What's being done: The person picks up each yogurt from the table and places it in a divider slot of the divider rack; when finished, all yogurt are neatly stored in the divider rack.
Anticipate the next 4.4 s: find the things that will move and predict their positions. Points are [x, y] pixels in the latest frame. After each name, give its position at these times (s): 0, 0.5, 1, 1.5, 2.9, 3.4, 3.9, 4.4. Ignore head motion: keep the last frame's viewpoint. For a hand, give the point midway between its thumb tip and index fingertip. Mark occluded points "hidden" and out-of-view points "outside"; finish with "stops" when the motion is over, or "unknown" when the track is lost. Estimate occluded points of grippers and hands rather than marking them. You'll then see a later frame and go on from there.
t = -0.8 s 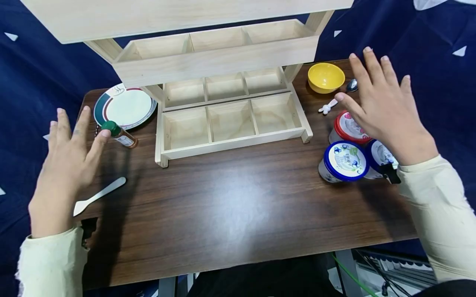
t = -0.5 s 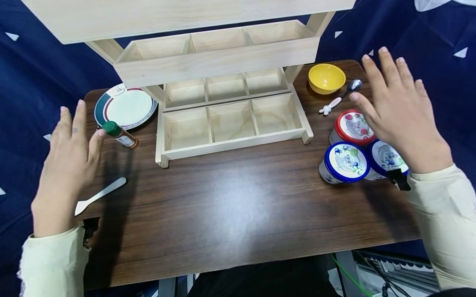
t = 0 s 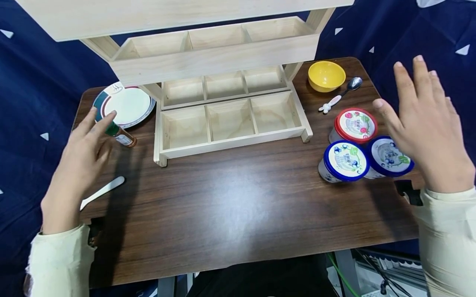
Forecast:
blue-lidded yogurt cup: [387, 158] [387, 158] [387, 158] [387, 158] [386, 156] [399, 149] [407, 130] [398, 116]
left hand: [103, 126] [134, 140] [155, 146] [156, 151] [156, 157] stops
right hand: [388, 80] [414, 90] [424, 110] [416, 133] [393, 153] [412, 146] [423, 125] [415, 109]

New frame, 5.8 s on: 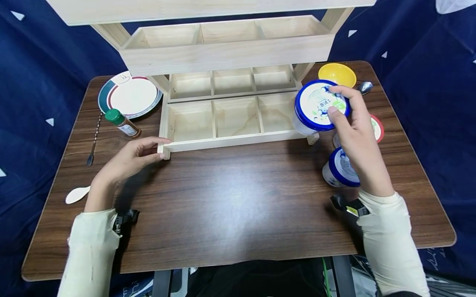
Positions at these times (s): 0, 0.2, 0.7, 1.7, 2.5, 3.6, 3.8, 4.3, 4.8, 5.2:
blue-lidded yogurt cup: [321, 108] [310, 108] [292, 108] [262, 107] [237, 103] [196, 108] [188, 109] [185, 112] [184, 113] [179, 117]
right hand: [325, 96] [314, 96] [294, 96] [262, 96] [236, 93] [192, 96] [185, 98] [182, 100] [179, 102] [176, 106]

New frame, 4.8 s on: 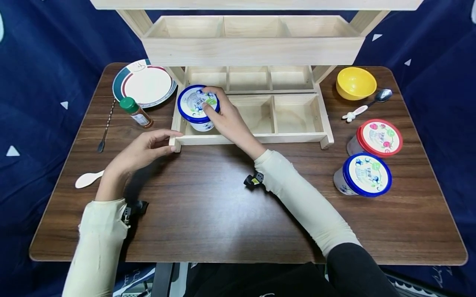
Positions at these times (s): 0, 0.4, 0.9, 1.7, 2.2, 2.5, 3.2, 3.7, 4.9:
right hand: [196, 96] [192, 99] [204, 98] [236, 94] [257, 96] [271, 94] [301, 97] [326, 104] [371, 129]

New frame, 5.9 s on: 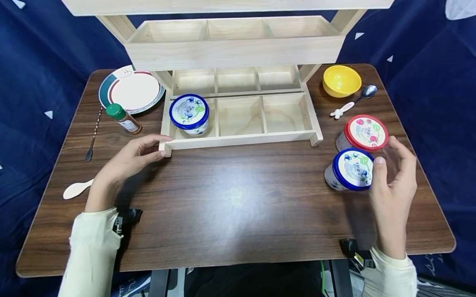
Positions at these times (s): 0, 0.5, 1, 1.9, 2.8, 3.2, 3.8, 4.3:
blue-lidded yogurt cup: [351, 170] [351, 170] [351, 170] [351, 170] [353, 169] [353, 167] [357, 157] [355, 142]
right hand: [381, 147] [380, 157] [376, 161] [367, 165] [362, 164] [364, 163] [371, 153] [369, 136]

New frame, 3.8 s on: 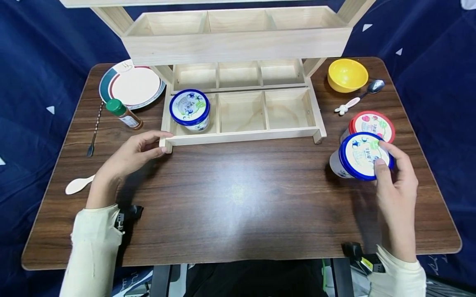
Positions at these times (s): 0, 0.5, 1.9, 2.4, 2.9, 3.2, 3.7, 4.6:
blue-lidded yogurt cup: [362, 157] [360, 141] [318, 111] [305, 108] [293, 105] [287, 104] [277, 103] [261, 101]
right hand: [377, 151] [374, 134] [323, 100] [309, 97] [297, 92] [290, 91] [279, 90] [262, 88]

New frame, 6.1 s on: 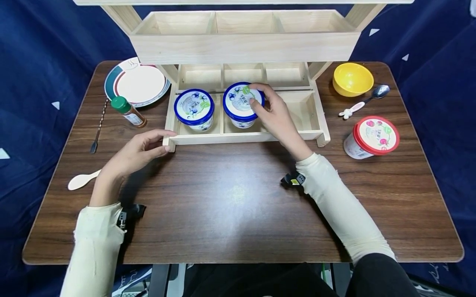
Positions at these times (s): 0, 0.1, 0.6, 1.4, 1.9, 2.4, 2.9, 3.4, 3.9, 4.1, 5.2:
right hand: [244, 93] [242, 95] [245, 95] [285, 87] [309, 92] [337, 92] [362, 89] [388, 94] [400, 103] [400, 110] [389, 128]

